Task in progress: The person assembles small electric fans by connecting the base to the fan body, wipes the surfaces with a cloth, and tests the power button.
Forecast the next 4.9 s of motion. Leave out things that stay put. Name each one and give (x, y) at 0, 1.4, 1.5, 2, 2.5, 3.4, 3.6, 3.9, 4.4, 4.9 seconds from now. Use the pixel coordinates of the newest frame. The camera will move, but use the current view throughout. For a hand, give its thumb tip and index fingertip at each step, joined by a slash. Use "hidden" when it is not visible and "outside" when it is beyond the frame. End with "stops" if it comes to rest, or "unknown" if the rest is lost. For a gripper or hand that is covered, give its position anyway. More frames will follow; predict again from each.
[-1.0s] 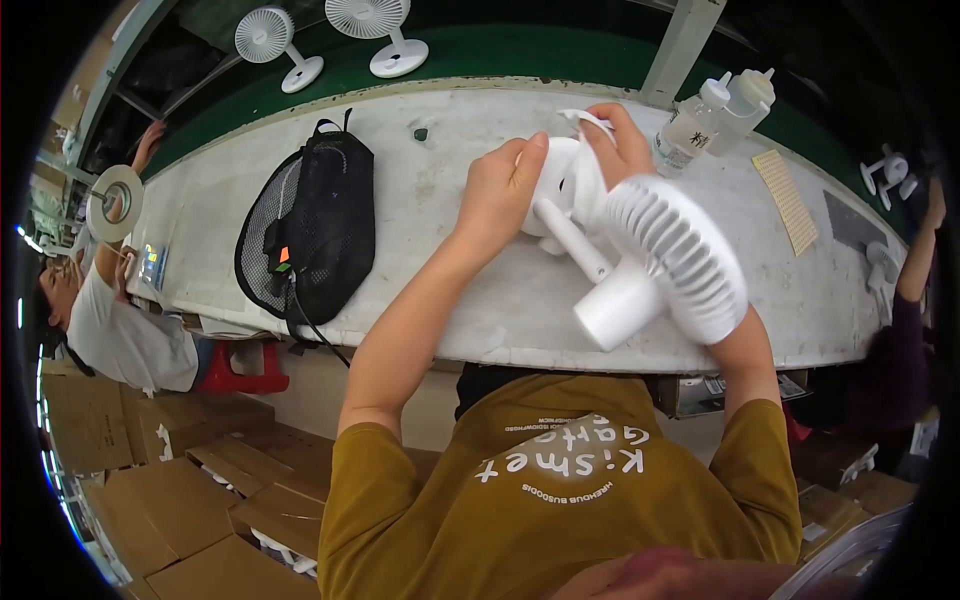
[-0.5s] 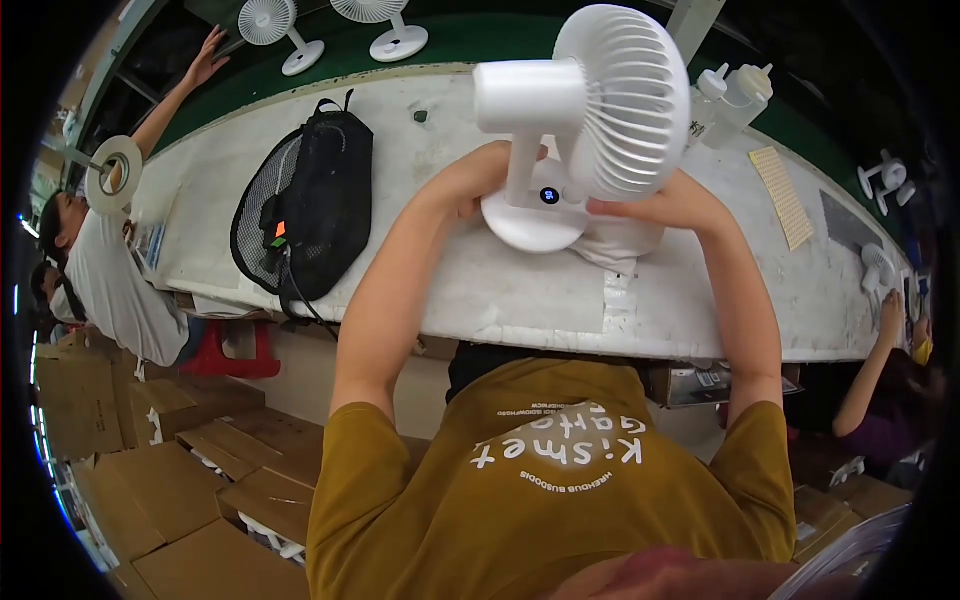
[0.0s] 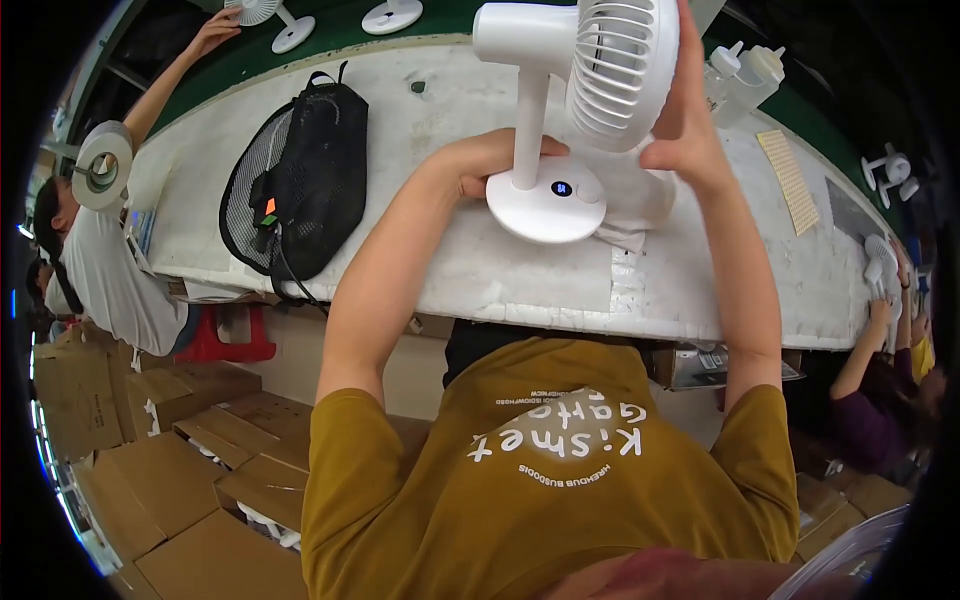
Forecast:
white desk fan: (547, 97) (564, 70) (559, 68) (552, 77) (539, 80) (508, 46) (513, 36) (529, 28) (522, 22) (632, 53)
left hand: (560, 151)/(563, 158) (488, 78)/(545, 72) (484, 79)/(535, 72) (484, 78)/(538, 77) (484, 84)/(534, 82) (497, 93)/(482, 65) (513, 106)/(474, 70) (545, 126)/(458, 59) (527, 117)/(460, 58) (492, 73)/(517, 53)
right hand: (632, 150)/(653, 5) (551, 152)/(564, 136) (552, 154)/(557, 136) (553, 156)/(559, 124) (553, 164)/(560, 128) (562, 149)/(563, 109) (575, 141)/(566, 99) (578, 150)/(565, 101) (577, 155)/(567, 94) (708, 108)/(775, 40)

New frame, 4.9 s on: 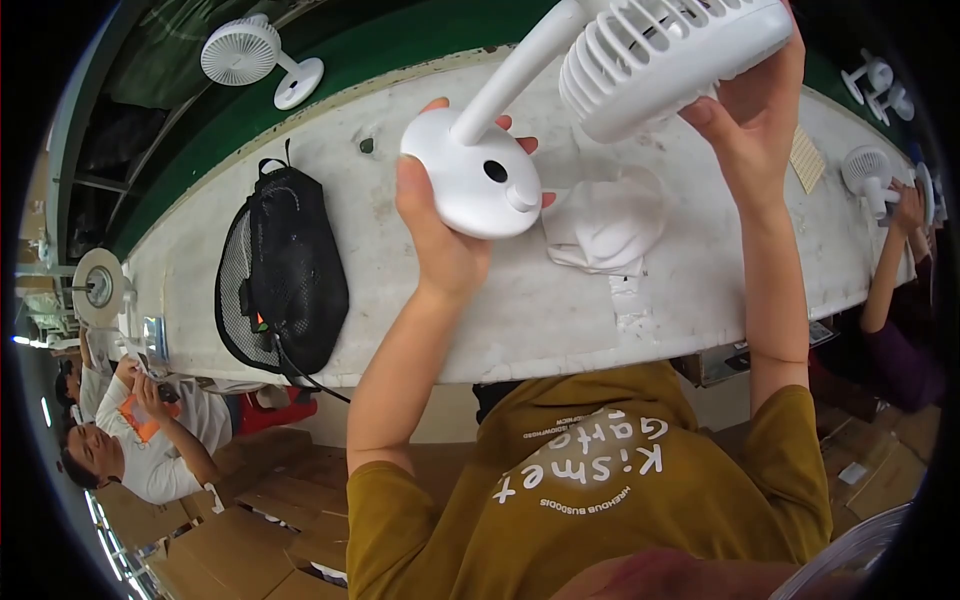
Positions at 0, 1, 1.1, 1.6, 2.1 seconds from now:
white desk fan: (562, 67) (664, 203) (674, 208) (656, 194) (635, 192)
left hand: (408, 153)/(443, 97) (601, 276)/(437, 111) (610, 310)/(451, 97) (605, 308)/(450, 104) (586, 303)/(479, 154)
right hand: (675, 116)/outside (777, 141)/(744, 86) (773, 152)/(760, 80) (753, 144)/(751, 101) (755, 119)/(684, 96)

